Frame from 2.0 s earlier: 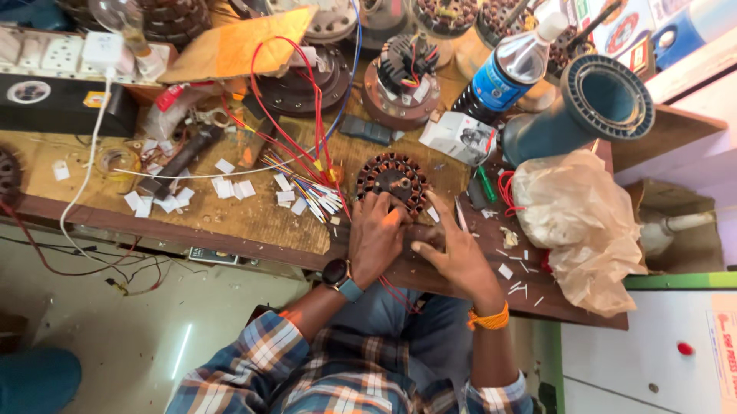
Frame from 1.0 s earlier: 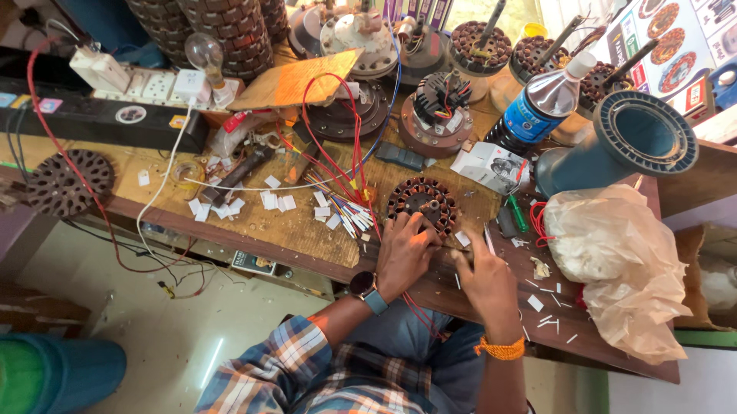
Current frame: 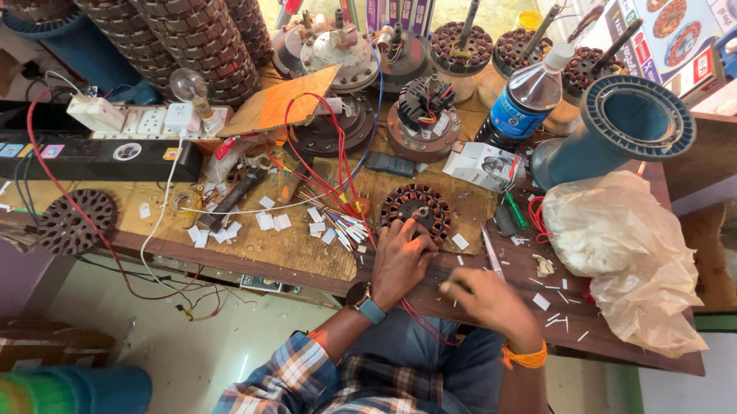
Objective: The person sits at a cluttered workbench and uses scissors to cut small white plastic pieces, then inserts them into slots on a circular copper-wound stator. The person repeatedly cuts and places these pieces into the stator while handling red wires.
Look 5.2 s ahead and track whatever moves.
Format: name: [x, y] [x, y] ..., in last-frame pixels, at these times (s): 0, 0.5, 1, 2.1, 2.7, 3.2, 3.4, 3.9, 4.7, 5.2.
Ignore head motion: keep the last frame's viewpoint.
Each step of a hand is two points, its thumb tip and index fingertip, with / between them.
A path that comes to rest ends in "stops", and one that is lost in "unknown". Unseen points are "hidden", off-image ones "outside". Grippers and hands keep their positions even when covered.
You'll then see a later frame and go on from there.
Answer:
right hand: [439, 289]/[449, 279] [434, 296]/[433, 275] [440, 282]/[434, 259] [435, 272]/[434, 249] [459, 255]/[463, 231] [435, 287]/[433, 268] [441, 273]/[456, 233] [445, 293]/[443, 286] [443, 262]/[451, 244] [436, 260]/[442, 249]

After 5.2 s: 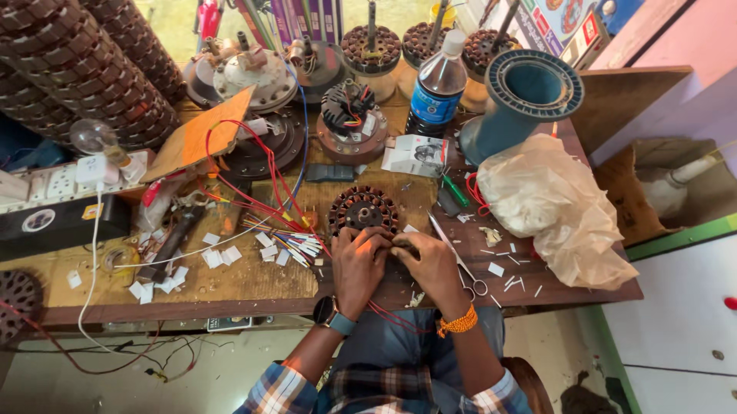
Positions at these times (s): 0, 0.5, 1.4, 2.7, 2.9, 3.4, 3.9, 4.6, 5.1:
left hand: [386, 249]/[386, 245] [390, 249]/[389, 245] [374, 257]/[375, 236] [370, 221]/[368, 204] [371, 222]/[370, 205] [365, 223]/[358, 204] [386, 269]/[395, 240] [366, 268]/[362, 257] [392, 289]/[391, 285]
right hand: [394, 249]/[397, 237] [417, 261]/[417, 261] [567, 305]/[562, 312] [395, 236]/[395, 232] [400, 239]/[399, 233] [396, 240]/[393, 243] [437, 250]/[431, 251] [422, 261]/[420, 262] [407, 285]/[412, 284]

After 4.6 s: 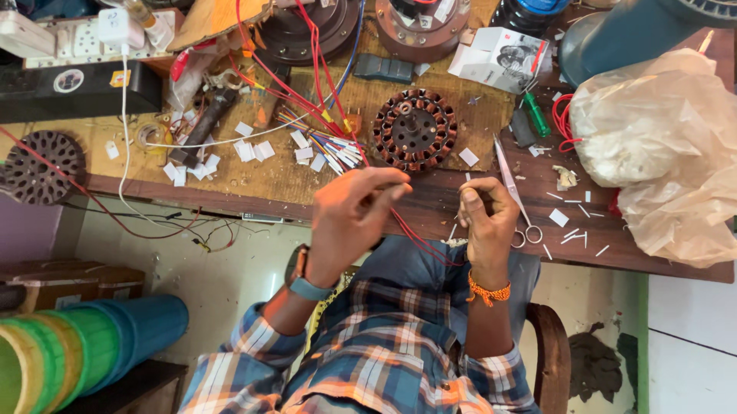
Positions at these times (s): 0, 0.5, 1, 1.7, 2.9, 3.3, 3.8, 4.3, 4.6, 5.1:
circular copper-wound stator with shaft: [415, 130] [415, 130] [415, 130] [411, 127] [413, 124] [409, 122] [407, 124] [411, 123] [408, 115] [412, 120]
left hand: [401, 188]/[399, 175] [426, 215]/[426, 210] [417, 228]/[422, 221] [419, 182]/[426, 158] [421, 172]/[423, 142] [420, 171]/[420, 143] [419, 171]/[415, 150] [420, 164]/[422, 149] [421, 152]/[420, 143] [426, 155]/[426, 148]
right hand: [467, 189]/[464, 190] [444, 214]/[449, 212] [433, 230]/[435, 224] [455, 228]/[455, 227] [442, 172]/[450, 173] [445, 166]/[448, 169] [441, 163]/[445, 166] [439, 161]/[439, 160] [431, 149]/[433, 148] [434, 153]/[436, 148]

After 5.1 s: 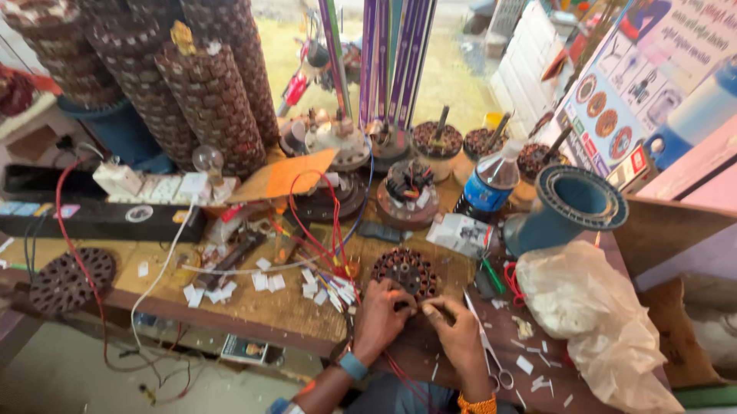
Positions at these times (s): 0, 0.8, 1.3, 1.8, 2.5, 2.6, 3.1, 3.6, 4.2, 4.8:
right hand: [422, 308]/[423, 304] [418, 326]/[427, 291] [412, 334]/[411, 308] [420, 344]/[431, 333] [417, 339]/[424, 344] [412, 337]/[409, 333] [409, 347]/[417, 347] [426, 326]/[437, 290] [415, 339]/[432, 284] [414, 324]/[417, 306]

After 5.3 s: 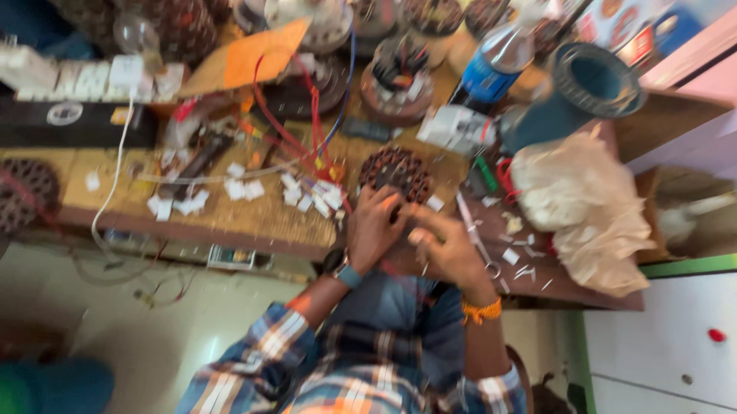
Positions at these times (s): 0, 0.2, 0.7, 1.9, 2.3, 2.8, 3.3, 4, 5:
circular copper-wound stator with shaft: [394, 182] [396, 181] [395, 181] [394, 181] [391, 179] [393, 179] [431, 191] [411, 172] [407, 178]
left hand: [409, 211]/[404, 206] [409, 214]/[405, 210] [406, 213]/[403, 210] [410, 216]/[407, 208] [386, 174]/[379, 138] [408, 159]/[404, 152] [438, 211]/[443, 183] [395, 183]/[409, 146] [426, 189]/[417, 163]
right hand: [411, 234]/[407, 210] [422, 223]/[434, 191] [424, 220]/[429, 196] [517, 204]/[516, 202] [476, 206]/[469, 202] [428, 212]/[431, 194] [442, 190]/[459, 164] [419, 186]/[421, 142] [441, 228]/[446, 212]

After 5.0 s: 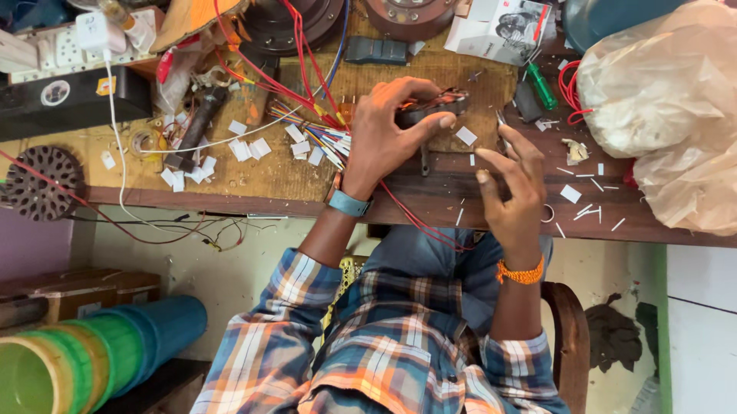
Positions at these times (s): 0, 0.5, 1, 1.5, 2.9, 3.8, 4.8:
circular copper-wound stator with shaft: [428, 110] [435, 90] [446, 107] [445, 106] [446, 103] [439, 119] [439, 119]
left hand: [451, 124]/[437, 90] [440, 107]/[440, 75] [446, 126]/[452, 93] [446, 137]/[457, 93] [457, 128]/[460, 89] [387, 177]/[382, 173] [482, 257]/[485, 246]
right hand: [475, 170]/[480, 150] [485, 158]/[483, 143] [477, 144]/[480, 123] [469, 155]/[470, 129] [486, 128]/[474, 119] [502, 148]/[503, 132] [558, 176]/[569, 155]

